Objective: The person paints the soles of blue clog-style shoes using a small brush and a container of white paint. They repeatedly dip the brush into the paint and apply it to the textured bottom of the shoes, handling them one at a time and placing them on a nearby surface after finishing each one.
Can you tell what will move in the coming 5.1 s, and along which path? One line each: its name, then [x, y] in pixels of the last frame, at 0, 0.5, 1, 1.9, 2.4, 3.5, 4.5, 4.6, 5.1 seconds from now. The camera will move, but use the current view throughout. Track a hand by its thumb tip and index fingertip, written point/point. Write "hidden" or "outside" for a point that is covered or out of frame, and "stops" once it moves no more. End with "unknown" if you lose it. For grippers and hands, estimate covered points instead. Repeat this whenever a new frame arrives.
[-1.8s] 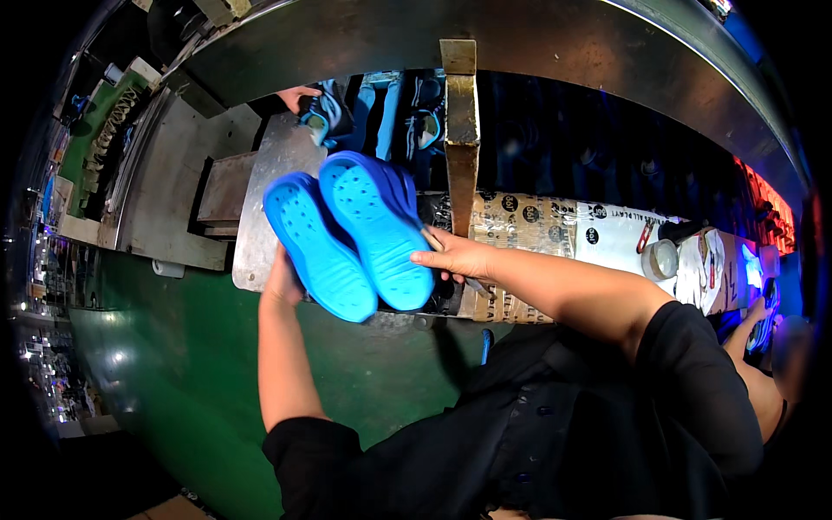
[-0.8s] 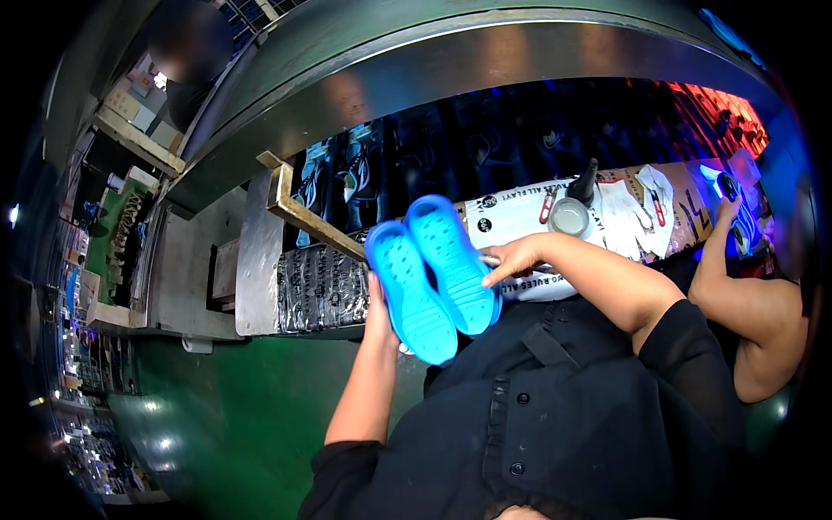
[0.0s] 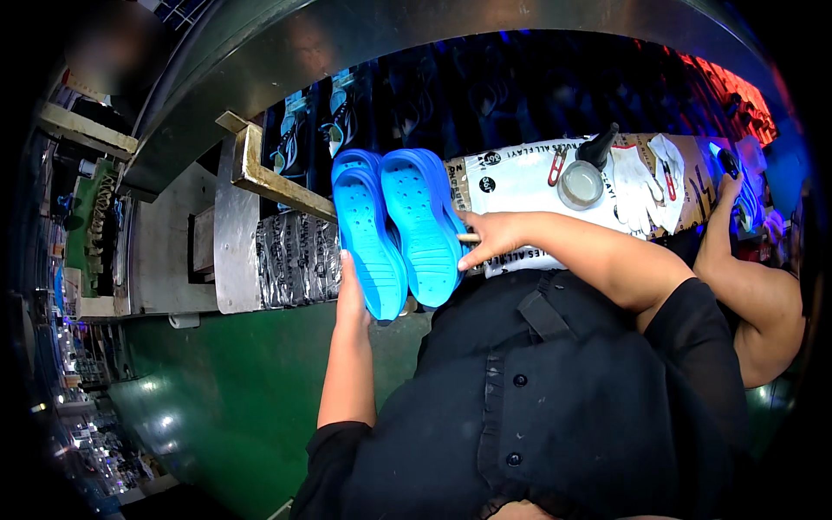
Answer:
small wooden-handled brush: [469, 238] [548, 207] [627, 214] [635, 224] [611, 246] [623, 254] [615, 254] [617, 257] [604, 272]
stack of blue shoe soles: [399, 231] [428, 252] stops
blue clog sole: [422, 227] [421, 232] [421, 232] [438, 169] [427, 163] [446, 152] [454, 151] stops
blue clog sole: [368, 240] [382, 254] stops
left hand: [341, 253]/[367, 248] [383, 321]/[410, 322] [429, 307]/[431, 307] [490, 241]/[476, 221] [487, 233]/[466, 212] [504, 237]/[483, 212] [515, 243]/[497, 218] stops
right hand: [463, 270]/[454, 210] [535, 210]/[523, 198] [653, 185]/[620, 190] [648, 201]/[623, 210] [613, 251]/[594, 232] [617, 242]/[591, 248] [595, 247]/[585, 246] [596, 252]/[587, 251] [580, 266]/[581, 265]

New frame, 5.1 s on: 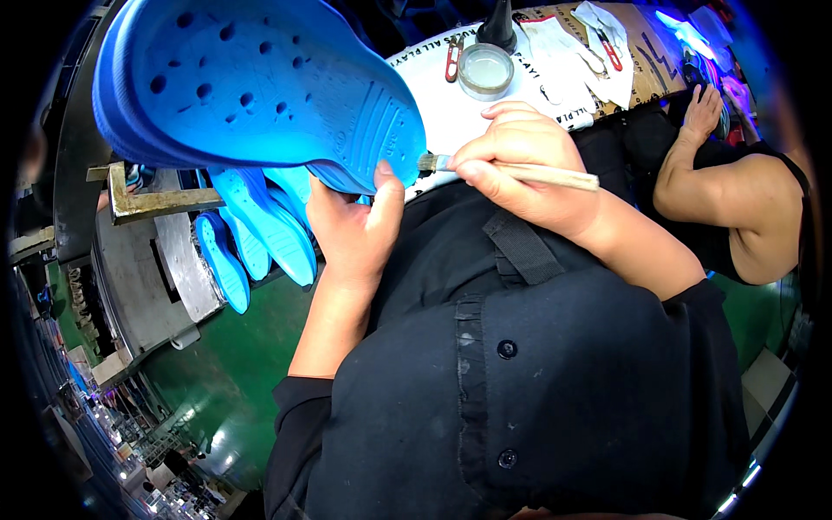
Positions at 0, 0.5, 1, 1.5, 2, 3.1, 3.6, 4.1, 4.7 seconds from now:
small wooden-handled brush: [510, 170] [508, 178] [521, 160] [560, 136] [615, 125] [553, 118] [563, 119] [542, 154] [534, 163]
blue clog sole: [266, 91] [250, 104] [244, 112] [230, 73] hidden hidden hidden hidden hidden
blue clog sole: [264, 225] [264, 225] [264, 225] [264, 225] [264, 225] [264, 225] [213, 230] [267, 87] [289, 68]
left hand: [382, 167]/[351, 147] [381, 168]/[352, 154] [383, 169]/[362, 153] [365, 150]/[337, 125] unknown
right hand: [467, 170]/[473, 168] [465, 182]/[469, 175] [475, 158]/[476, 161] [534, 117]/[519, 132] [611, 104]/[592, 117] [538, 99]/[520, 119] [553, 96]/[534, 117] [510, 135]/[497, 155] [487, 156]/[488, 163]

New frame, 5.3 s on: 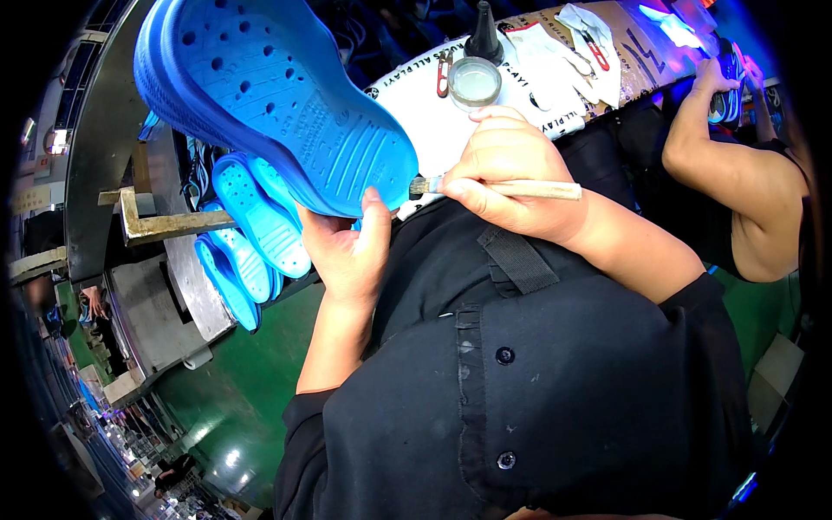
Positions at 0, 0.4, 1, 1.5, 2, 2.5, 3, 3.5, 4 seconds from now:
small wooden-handled brush: [497, 187] [493, 187] [511, 187] [585, 135] [624, 137] [596, 132] [581, 109] [499, 76] [547, 66]
blue clog sole: [283, 104] [270, 106] [254, 115] [268, 22] hidden hidden hidden hidden hidden
blue clog sole: [315, 204] [315, 204] [315, 204] [315, 204] [315, 204] [315, 204] [315, 204] [302, 201] [304, 170]
left hand: [372, 192]/[325, 168] [374, 191]/[324, 165] [371, 190]/[320, 168] [328, 161]/[277, 115] unknown
right hand: [458, 186]/[464, 186] [454, 184]/[463, 184] [466, 176]/[477, 184] [558, 107]/[541, 132] [616, 109]/[595, 125] [590, 111]/[568, 127] [571, 84]/[546, 104] [482, 71]/[488, 78] [538, 40]/[521, 61]

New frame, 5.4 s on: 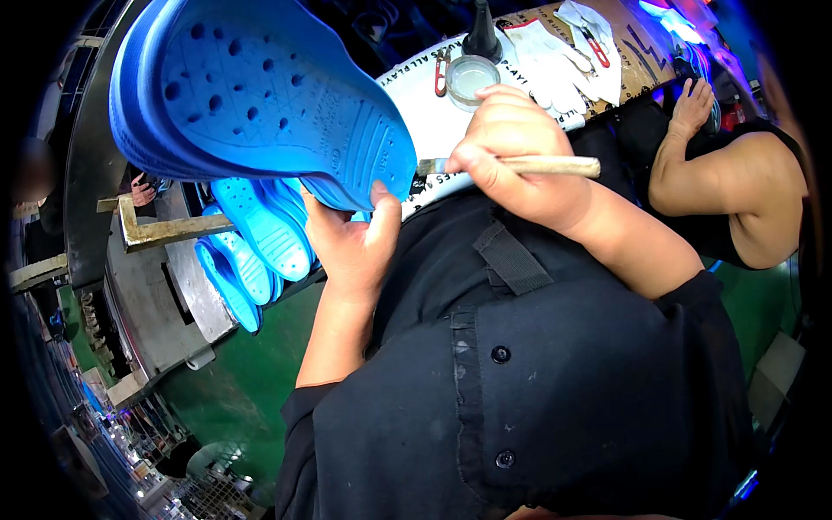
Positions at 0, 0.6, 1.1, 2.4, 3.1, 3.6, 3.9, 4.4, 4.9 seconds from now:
small wooden-handled brush: [508, 166] [501, 177] [504, 171] [627, 126] [533, 117] [547, 126] [540, 120] [504, 178] [501, 180]
blue clog sole: [270, 101] [234, 135] [224, 167] hidden hidden hidden hidden hidden hidden
blue clog sole: [264, 227] [264, 227] hidden hidden [258, 223] [250, 220] [252, 191] [285, 107] [289, 110]
right hand: [456, 165]/[471, 168] [449, 177]/[469, 177] [450, 169]/[465, 172] [611, 99]/[599, 118] [516, 98]/[504, 120] [525, 109]/[511, 130] [524, 90]/[504, 123] [462, 172]/[469, 181] [458, 177]/[471, 181]

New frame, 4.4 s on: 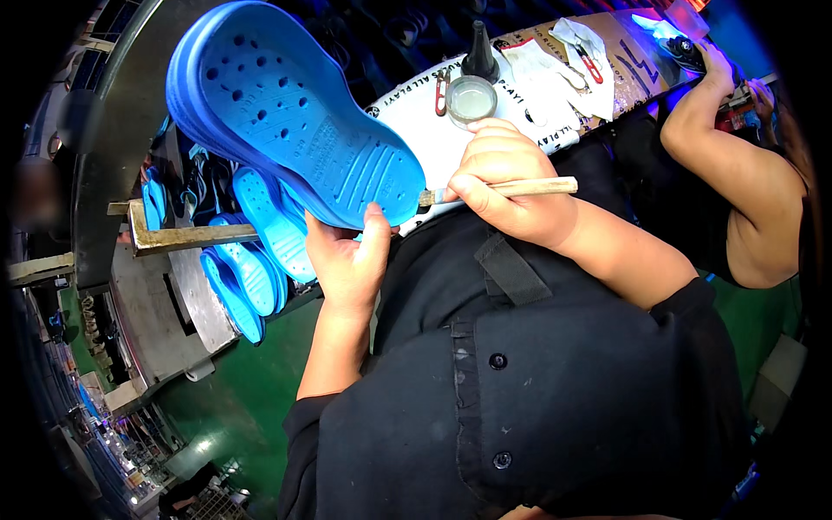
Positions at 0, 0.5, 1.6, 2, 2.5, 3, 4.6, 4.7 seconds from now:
small wooden-handled brush: [498, 190] [495, 192] [502, 186] [518, 192] [602, 152] [606, 139] [519, 84] [524, 82]
blue clog sole: [296, 123] [300, 127] [270, 139] [263, 135] [615, 6] hidden hidden hidden
left hand: [375, 207]/[346, 183] [373, 213]/[341, 188] [375, 211]/[337, 193] [374, 206]/[339, 188] [538, 86]/[491, 30] outside [308, 239]/[320, 229] [308, 240]/[322, 229]
right hand: [458, 185]/[466, 194] [455, 190]/[468, 195] [463, 181]/[469, 192] [475, 184]/[486, 194] [572, 128]/[561, 151] [595, 117]/[578, 133] [495, 72]/[497, 88] [499, 69]/[498, 86]

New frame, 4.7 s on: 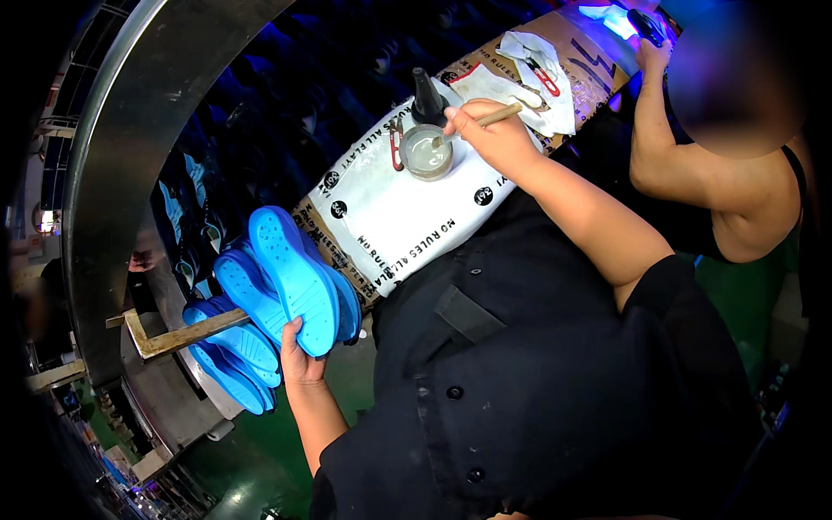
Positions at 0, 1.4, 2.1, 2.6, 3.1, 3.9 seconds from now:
small wooden-handled brush: [477, 125] [472, 247] [466, 264] [462, 267] [463, 277] [543, 180]
blue clog sole: [294, 279] [261, 205] [249, 213] [230, 236] [222, 277] outside
left hand: [297, 318]/[308, 301] [361, 279]/[326, 257] [361, 278]/[329, 266] [361, 280]/[326, 274] [363, 283]/[318, 274] outside
right hand: [448, 117]/[451, 133] [421, 256]/[438, 259] [421, 274]/[436, 267] [416, 279]/[432, 272] [415, 283]/[432, 276] [525, 163]/[516, 186]

